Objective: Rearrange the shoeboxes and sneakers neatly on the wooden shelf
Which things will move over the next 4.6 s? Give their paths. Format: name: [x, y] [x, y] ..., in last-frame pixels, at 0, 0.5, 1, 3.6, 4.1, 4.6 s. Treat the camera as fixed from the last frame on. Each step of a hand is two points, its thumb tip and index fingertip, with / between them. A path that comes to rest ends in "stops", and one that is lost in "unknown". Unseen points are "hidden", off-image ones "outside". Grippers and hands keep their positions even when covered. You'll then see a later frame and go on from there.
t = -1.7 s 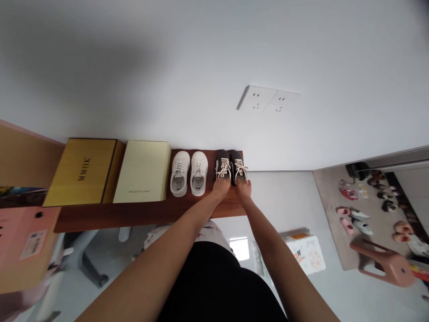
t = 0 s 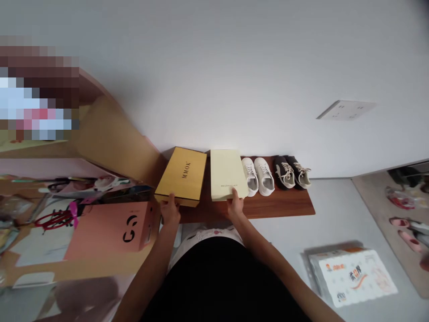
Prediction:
black sneaker with cream laces: [284, 172] [284, 172] [284, 172] [286, 166] [297, 171] [290, 168]
left hand: [174, 192]/[172, 193] [189, 207]/[194, 205] [195, 206]/[199, 204] [289, 178]/[288, 178] [285, 190]/[280, 185] [212, 207]/[210, 204]
right hand: [235, 187]/[234, 187] [220, 208]/[219, 208] [223, 205]/[220, 205] [306, 177]/[307, 181] [306, 176]/[302, 177] [285, 173]/[284, 169]

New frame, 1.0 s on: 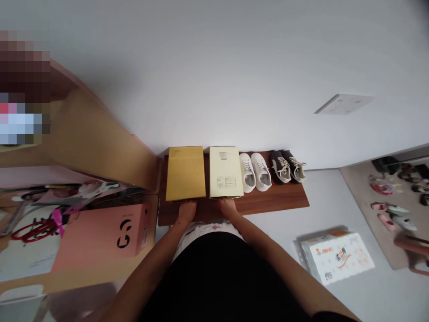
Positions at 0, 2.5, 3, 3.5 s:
black sneaker with cream laces: [280, 166] [282, 162] [294, 167] [287, 164]
left hand: [192, 207]/[196, 204] [285, 174]/[284, 174] [282, 186]/[277, 181] [211, 208]/[209, 205]
right hand: [222, 204]/[219, 204] [301, 172]/[302, 176] [301, 172]/[298, 172] [282, 170]/[281, 165]

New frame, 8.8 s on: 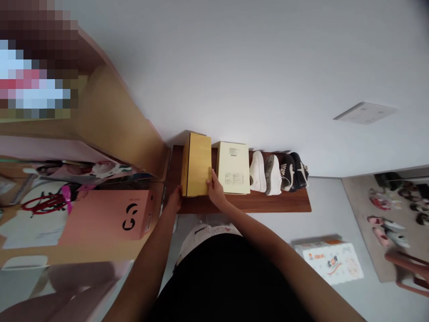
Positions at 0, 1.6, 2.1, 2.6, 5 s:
yellow MMOK shoebox: [197, 165] hidden [188, 164] stops
right hand: [207, 180]/[211, 170] [228, 187]/[226, 180] [248, 181]/[245, 178] [242, 177]/[240, 177] [248, 187]/[246, 181]

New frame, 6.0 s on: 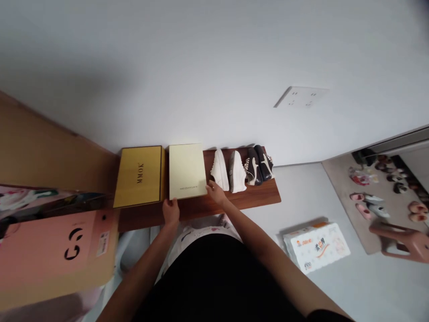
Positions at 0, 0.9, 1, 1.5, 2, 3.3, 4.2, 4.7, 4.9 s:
white sneaker: [237, 172] [235, 170] [236, 171] [232, 165] [231, 169] stops
left hand: [175, 198]/[171, 197] [224, 191]/[219, 186] [225, 190]/[220, 184] [225, 184]/[224, 181] [238, 185]/[238, 178] [258, 178]/[257, 175] [192, 217]/[194, 224] [136, 198]/[135, 201] [128, 200]/[128, 202]
right hand: [207, 185]/[208, 182] [238, 189]/[239, 187] [238, 189]/[240, 186] [232, 183]/[231, 181] [252, 176]/[252, 172] [266, 178]/[263, 175] [241, 214]/[238, 212] [191, 190]/[191, 191] [189, 191]/[194, 189]

